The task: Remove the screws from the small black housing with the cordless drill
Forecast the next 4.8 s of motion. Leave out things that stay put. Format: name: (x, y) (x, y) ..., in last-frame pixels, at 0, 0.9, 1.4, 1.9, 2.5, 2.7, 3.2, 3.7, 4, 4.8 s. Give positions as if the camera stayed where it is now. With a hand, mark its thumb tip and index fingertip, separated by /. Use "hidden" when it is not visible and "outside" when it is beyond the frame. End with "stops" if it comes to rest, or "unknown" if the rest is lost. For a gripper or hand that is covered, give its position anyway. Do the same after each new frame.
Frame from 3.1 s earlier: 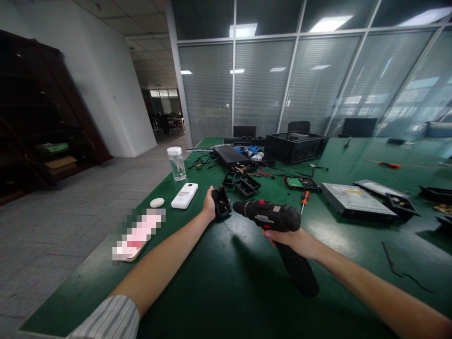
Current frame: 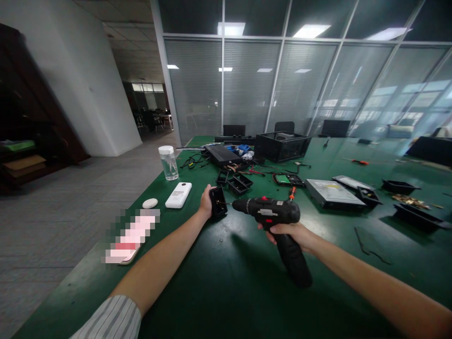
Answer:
black and red cordless drill: (276, 218) (333, 265) (358, 279) (362, 292) outside (414, 332) outside outside (440, 260) (259, 202)
small black plastic housing: (218, 202) (213, 198) (212, 203) (210, 202) (210, 202) (210, 202) (210, 202) (212, 205) (211, 203) (205, 197)
small brass terminal piece: hidden (240, 221) (252, 223) (251, 224) hidden hidden hidden (229, 222) stops
left hand: (211, 186)/(219, 189) (199, 180)/(208, 183) (205, 185)/(208, 185) (249, 228)/(250, 229) (229, 222)/(234, 216) (222, 221)/(226, 218) (228, 220)/(229, 223) (206, 195)/(198, 192) (206, 193)/(202, 196) (196, 181)/(204, 188)
right hand: (272, 231)/(264, 228) (335, 281)/(306, 264) (355, 292)/(324, 274) (356, 306)/(324, 289) outside/(370, 315) outside/(364, 322) outside/(374, 317) outside/(398, 261) (422, 266)/(380, 228) (254, 213)/(250, 215)

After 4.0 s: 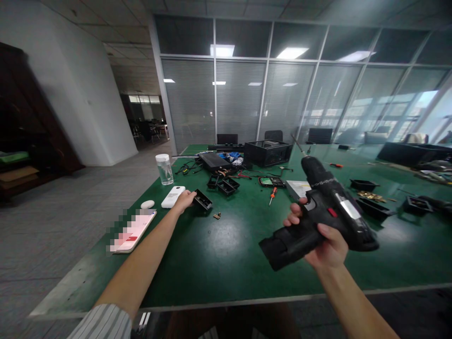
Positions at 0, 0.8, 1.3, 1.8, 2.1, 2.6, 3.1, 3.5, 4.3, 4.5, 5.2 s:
black and red cordless drill: (327, 216) (237, 195) (234, 203) (233, 203) (236, 205) (235, 206) (235, 206) (230, 200) (230, 204) (229, 205) (238, 207)
small black plastic housing: (202, 202) (196, 196) (195, 199) (195, 199) (195, 199) (196, 199) (197, 199) (193, 198) (194, 198) (193, 198) (200, 200)
left hand: (197, 193)/(194, 196) (188, 183)/(196, 189) (187, 189)/(191, 188) unknown
right hand: (317, 220)/(303, 202) (232, 203)/(230, 206) (230, 211)/(227, 211) (230, 213)/(227, 212) (233, 215)/(229, 215) (232, 215)/(229, 216) (232, 215)/(228, 215) (229, 211)/(226, 210) (227, 216)/(227, 215) (227, 216)/(227, 216) (235, 218)/(234, 216)

